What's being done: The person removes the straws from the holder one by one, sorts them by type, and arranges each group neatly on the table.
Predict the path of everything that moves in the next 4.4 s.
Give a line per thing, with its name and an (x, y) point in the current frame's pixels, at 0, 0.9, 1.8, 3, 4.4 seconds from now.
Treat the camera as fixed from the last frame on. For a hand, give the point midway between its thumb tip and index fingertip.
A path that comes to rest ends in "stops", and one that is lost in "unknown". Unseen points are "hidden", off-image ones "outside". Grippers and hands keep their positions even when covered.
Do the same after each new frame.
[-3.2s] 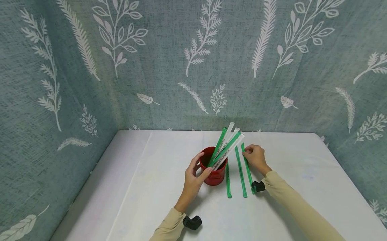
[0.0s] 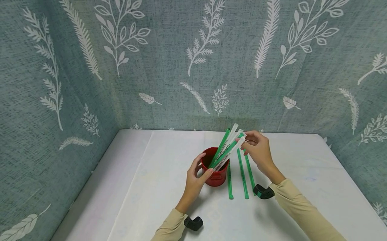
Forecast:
green wrapped straw: (227, 152) (227, 153) (227, 152) (247, 132) (276, 128)
right hand: (234, 137) (232, 137) (228, 142) (257, 122) (285, 109)

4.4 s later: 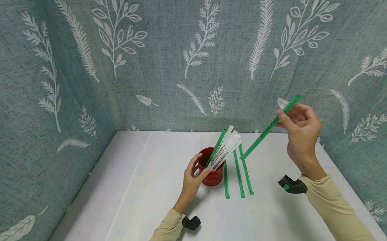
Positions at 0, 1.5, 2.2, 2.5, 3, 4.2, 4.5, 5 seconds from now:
green wrapped straw: (270, 128) (265, 148) (263, 158) (261, 160) (258, 163) (251, 170) stops
right hand: (277, 110) (262, 126) (255, 134) (252, 136) (249, 139) (244, 148) stops

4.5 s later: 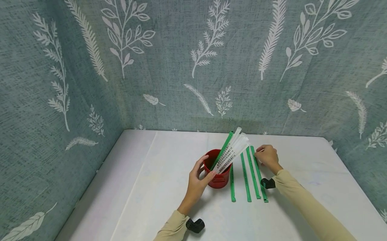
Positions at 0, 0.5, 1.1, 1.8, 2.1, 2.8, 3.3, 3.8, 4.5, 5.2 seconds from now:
green wrapped straw: (222, 151) (222, 151) (222, 151) (222, 151) (222, 151) (222, 151) (222, 151) (220, 152) (218, 154) (215, 154)
right hand: (251, 152) (252, 152) (254, 139) (252, 127) (248, 124) (233, 123) (224, 127) (219, 132) (214, 140) (209, 148)

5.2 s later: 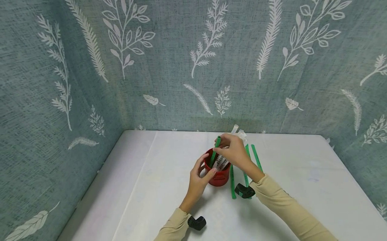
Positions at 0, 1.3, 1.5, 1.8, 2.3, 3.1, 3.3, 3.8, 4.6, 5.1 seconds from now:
green wrapped straw: (215, 152) (212, 153) (212, 151) (216, 148) (221, 143) (233, 134) (238, 132) (250, 131) (262, 139) (266, 146)
right hand: (209, 146) (204, 153) (206, 151) (209, 146) (216, 139) (228, 129) (233, 127) (246, 125) (257, 130) (260, 135)

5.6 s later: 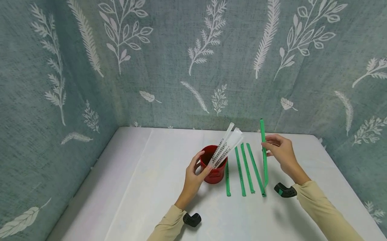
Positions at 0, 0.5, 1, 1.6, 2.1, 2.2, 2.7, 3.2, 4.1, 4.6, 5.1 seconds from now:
green wrapped straw: (264, 153) (272, 158) (273, 163) (269, 166) (268, 168) (268, 167) (269, 168) (271, 169) (267, 171) stops
right hand: (257, 139) (258, 145) (257, 151) (255, 155) (254, 156) (254, 156) (254, 157) (256, 159) (255, 151) (248, 147) (241, 144)

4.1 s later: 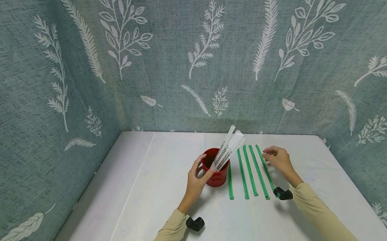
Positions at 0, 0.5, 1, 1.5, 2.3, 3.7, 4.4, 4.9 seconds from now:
white wrapped straw: (230, 155) (230, 155) (230, 155) (230, 155) (229, 154) (235, 150) (242, 145) (251, 141)
right hand: (257, 152) (250, 149) (242, 146) (237, 146) (230, 146) (236, 139) (247, 131) (257, 127)

